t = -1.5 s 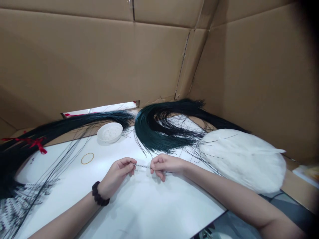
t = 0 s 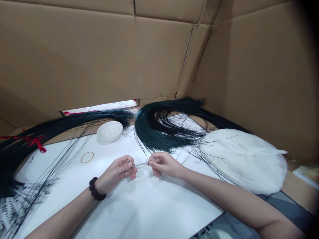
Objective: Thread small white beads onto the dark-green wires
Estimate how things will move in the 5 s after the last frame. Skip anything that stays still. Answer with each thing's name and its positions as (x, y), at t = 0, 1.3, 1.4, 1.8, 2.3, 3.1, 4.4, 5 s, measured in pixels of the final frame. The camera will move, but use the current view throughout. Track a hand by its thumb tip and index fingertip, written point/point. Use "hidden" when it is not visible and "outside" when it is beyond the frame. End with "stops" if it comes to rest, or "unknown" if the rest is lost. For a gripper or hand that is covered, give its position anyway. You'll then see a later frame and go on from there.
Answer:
left hand: (134, 162)/(133, 166) (132, 168)/(134, 160) (132, 169)/(134, 160) (132, 169)/(135, 166) (133, 172)/(137, 170) (132, 170)/(132, 173) (133, 172)/(132, 175) (133, 170)/(135, 169)

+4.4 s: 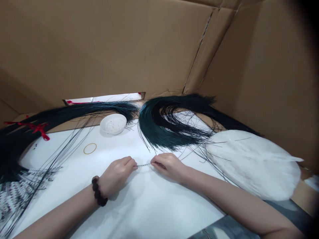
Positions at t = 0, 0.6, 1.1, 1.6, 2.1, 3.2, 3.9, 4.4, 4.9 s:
left hand: (136, 167)/(134, 169) (136, 166)/(138, 164) (136, 164)/(137, 162) (135, 164)/(135, 166) (135, 166)/(137, 167) (134, 163)/(139, 163) (132, 158)/(131, 159) (132, 156)/(129, 157) (132, 159)/(134, 158)
right hand: (154, 164)/(152, 167) (154, 163)/(152, 164) (155, 163)/(151, 164) (154, 163)/(151, 164) (155, 162)/(151, 163) (148, 168)/(153, 172) (153, 166)/(153, 170) (154, 165)/(153, 168) (155, 164)/(154, 167)

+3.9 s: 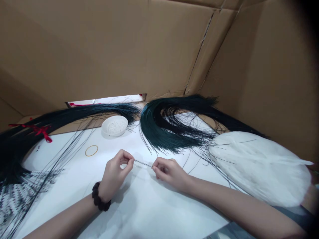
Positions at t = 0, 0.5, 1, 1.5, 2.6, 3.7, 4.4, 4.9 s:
left hand: (133, 160)/(132, 162) (134, 159)/(130, 159) (134, 162)/(135, 161) (134, 163)/(137, 163) (135, 163)/(139, 163) (139, 163)/(140, 168) (136, 164)/(134, 165) (135, 164)/(135, 166)

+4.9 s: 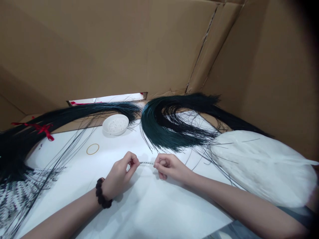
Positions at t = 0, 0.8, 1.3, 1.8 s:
single dark-green wire with white beads: (147, 163) (145, 170) (106, 152) (84, 148)
left hand: (136, 162)/(136, 165) (140, 174)/(144, 172) (78, 159)/(79, 163) outside
right hand: (154, 166)/(157, 169) (145, 169)/(148, 176) (139, 142)/(143, 148) unknown

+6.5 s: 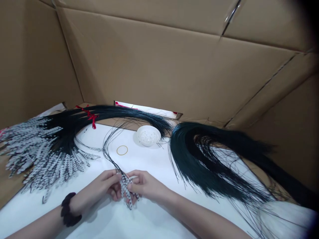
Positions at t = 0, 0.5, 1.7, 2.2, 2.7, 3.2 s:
left hand: (128, 175)/(124, 186) (123, 181)/(125, 184) (121, 179)/(123, 175) (122, 175)/(120, 181) (121, 176)/(121, 180) (123, 174)/(119, 185)
right hand: (125, 187)/(122, 181) (125, 186)/(124, 179) (129, 185)/(129, 179) (126, 187)/(128, 180) stops

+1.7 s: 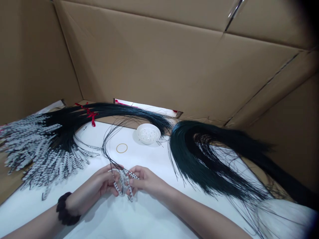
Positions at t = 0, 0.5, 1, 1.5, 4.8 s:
small bunch of beaded dark-green wires: (117, 166) (117, 167) (117, 167) (117, 168) (124, 135)
left hand: (120, 177)/(122, 172) (121, 172)/(119, 179) (120, 174)/(121, 177) (123, 172)/(119, 182) (170, 170)/(167, 173)
right hand: (128, 182)/(129, 176) (126, 184)/(127, 177) (124, 184)/(127, 178) (124, 181)/(126, 178) (217, 144)/(203, 149)

